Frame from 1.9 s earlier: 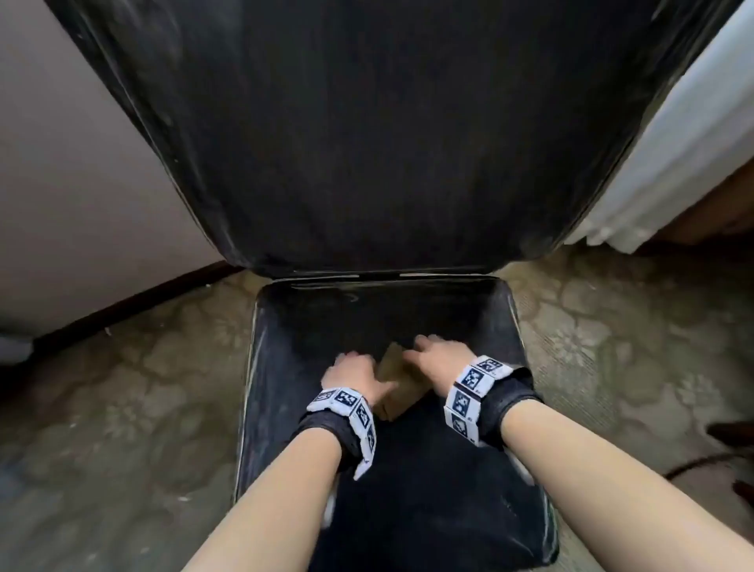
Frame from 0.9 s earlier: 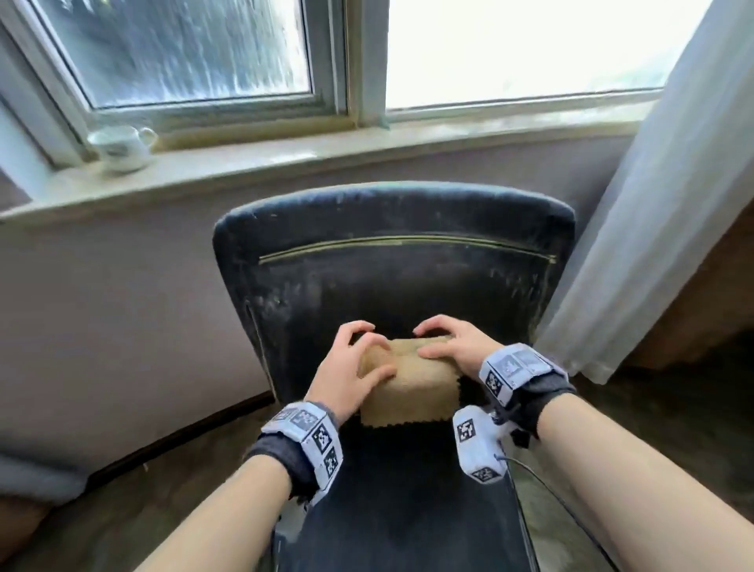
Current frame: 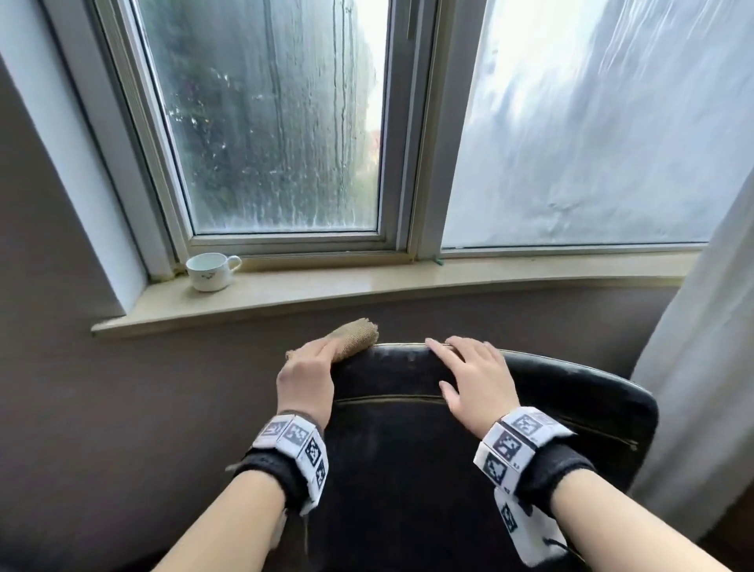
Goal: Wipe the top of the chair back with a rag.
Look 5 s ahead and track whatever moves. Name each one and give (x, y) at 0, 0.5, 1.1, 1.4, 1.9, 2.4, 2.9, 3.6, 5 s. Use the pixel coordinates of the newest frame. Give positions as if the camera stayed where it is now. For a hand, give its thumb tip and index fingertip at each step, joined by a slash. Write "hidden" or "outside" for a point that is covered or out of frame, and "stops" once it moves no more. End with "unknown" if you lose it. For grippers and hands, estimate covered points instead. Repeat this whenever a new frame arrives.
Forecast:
tan cloth rag: (352, 337) (347, 319) (384, 336) (379, 357) (446, 307) (403, 343) (402, 345) (442, 362) (567, 367)
left hand: (319, 365)/(342, 336) (307, 337)/(333, 305) (342, 343)/(376, 311) (321, 422)/(364, 380) (395, 322)/(402, 279) (362, 369)/(377, 334) (359, 365)/(376, 335) (361, 372)/(372, 334) (498, 370)/(487, 335)
right hand: (440, 404)/(429, 352) (450, 421)/(431, 362) (451, 399)/(425, 350) (446, 376)/(421, 337) (413, 333)/(389, 268) (433, 359)/(398, 345) (445, 371)/(402, 346) (489, 398)/(446, 382) (600, 363)/(558, 332)

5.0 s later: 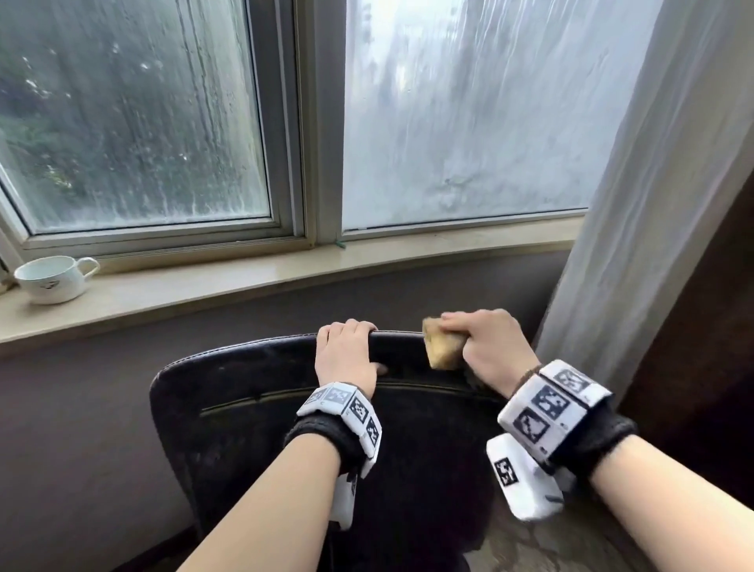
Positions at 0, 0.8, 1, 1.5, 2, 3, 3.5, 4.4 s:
tan cloth rag: (444, 343) (474, 323) (478, 349) (497, 354) (528, 392) (385, 374) (402, 371) (261, 385)
left hand: (387, 353)/(375, 319) (385, 354)/(374, 320) (386, 356)/(375, 321) (385, 356)/(374, 321) (318, 421)/(303, 324) (264, 410)/(258, 323) (232, 427)/(202, 345) (218, 411)/(205, 337)
right hand: (471, 336)/(436, 309) (509, 342)/(476, 297) (517, 407)/(484, 351) (523, 396)/(502, 345) (532, 417)/(534, 390) (380, 395)/(376, 382) (388, 389)/(394, 392) (249, 426)/(251, 424)

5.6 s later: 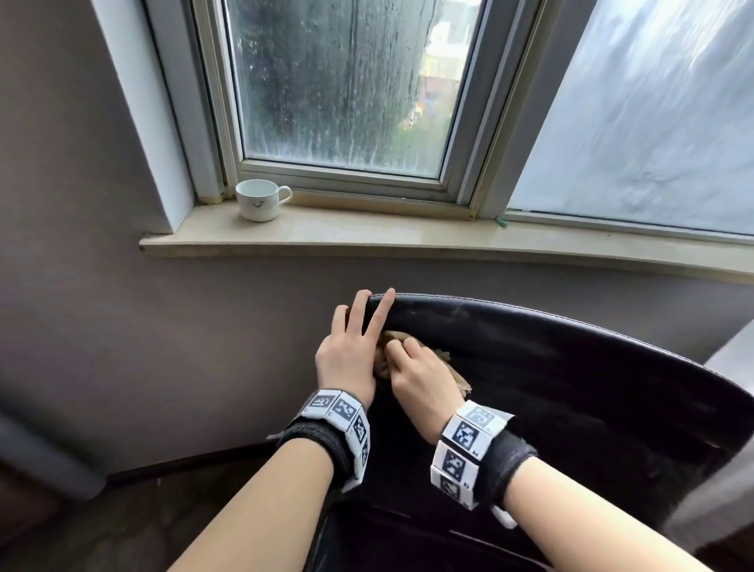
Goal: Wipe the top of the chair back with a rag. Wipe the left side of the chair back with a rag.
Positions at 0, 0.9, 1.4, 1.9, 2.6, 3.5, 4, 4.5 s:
tan cloth rag: (406, 349) (546, 405) (638, 433) (643, 424) (465, 405) (367, 361) (337, 379) (328, 484)
left hand: (359, 359)/(390, 290) (357, 373)/(386, 295) (358, 378)/(380, 294) (440, 415)/(475, 329) (491, 459)/(488, 375) (346, 389)/(349, 353) (313, 391)/(321, 365) (310, 488)/(326, 468)
right hand: (397, 363)/(397, 373) (581, 422)/(554, 382) (676, 463)/(650, 418) (683, 445)/(656, 408) (482, 409)/(468, 392) (385, 376)/(350, 324) stops

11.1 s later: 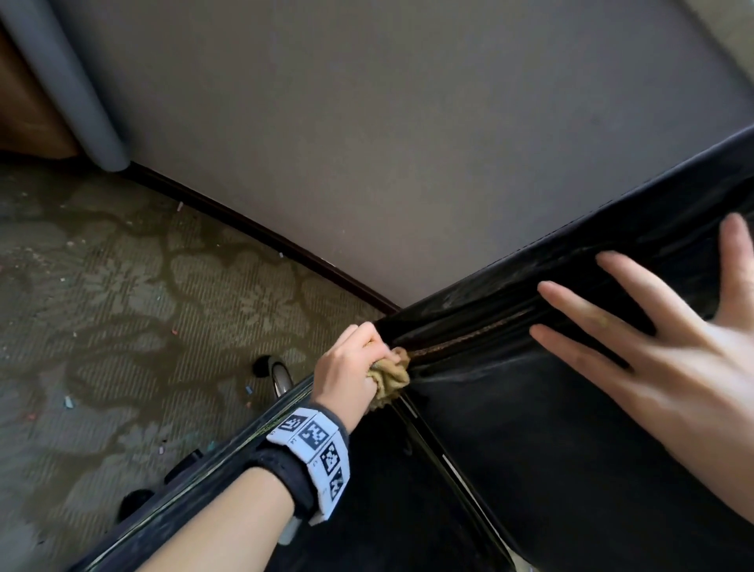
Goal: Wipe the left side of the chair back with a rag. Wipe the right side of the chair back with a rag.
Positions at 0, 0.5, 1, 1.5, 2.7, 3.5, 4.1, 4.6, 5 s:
tan cloth rag: (388, 375) (452, 335) (465, 342) (517, 309) outside outside outside outside outside
left hand: (381, 363)/(392, 363) (410, 342)/(451, 305) (461, 354)/(470, 319) (479, 296)/(522, 277) outside outside outside outside outside
right hand: (595, 346)/(537, 307) (629, 365)/(538, 311) (627, 355)/(555, 295) (625, 340)/(579, 315) outside outside outside outside outside

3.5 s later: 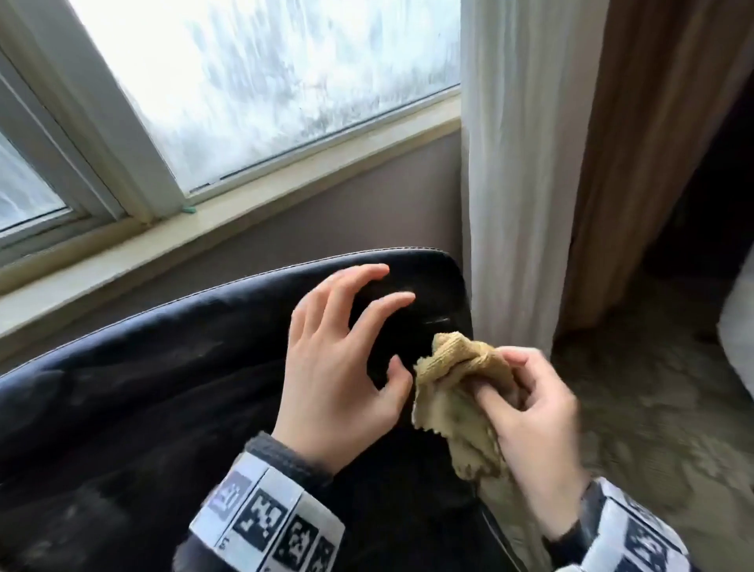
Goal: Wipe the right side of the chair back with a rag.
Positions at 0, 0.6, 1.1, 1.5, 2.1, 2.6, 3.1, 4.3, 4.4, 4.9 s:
tan cloth rag: (461, 396) (443, 329) (459, 342) (460, 350) (462, 365) (524, 417) (472, 447) (477, 432) (495, 426) (468, 454)
left hand: (402, 361)/(408, 293) (412, 379)/(403, 255) (431, 402)/(427, 309) (423, 406)/(421, 312) (426, 405)/(421, 314) (445, 432)/(428, 331) (434, 435)/(422, 329) (433, 433)/(412, 334) (433, 437)/(423, 346) (438, 446)/(422, 347)
right hand: (466, 380)/(474, 363) (450, 349)/(437, 323) (460, 363)/(459, 338) (467, 350)/(465, 325) (466, 369)/(456, 345) (525, 405)/(524, 382) (489, 446)/(461, 434) (488, 448)/(470, 425) (508, 444)/(492, 414) (479, 463)/(457, 443)

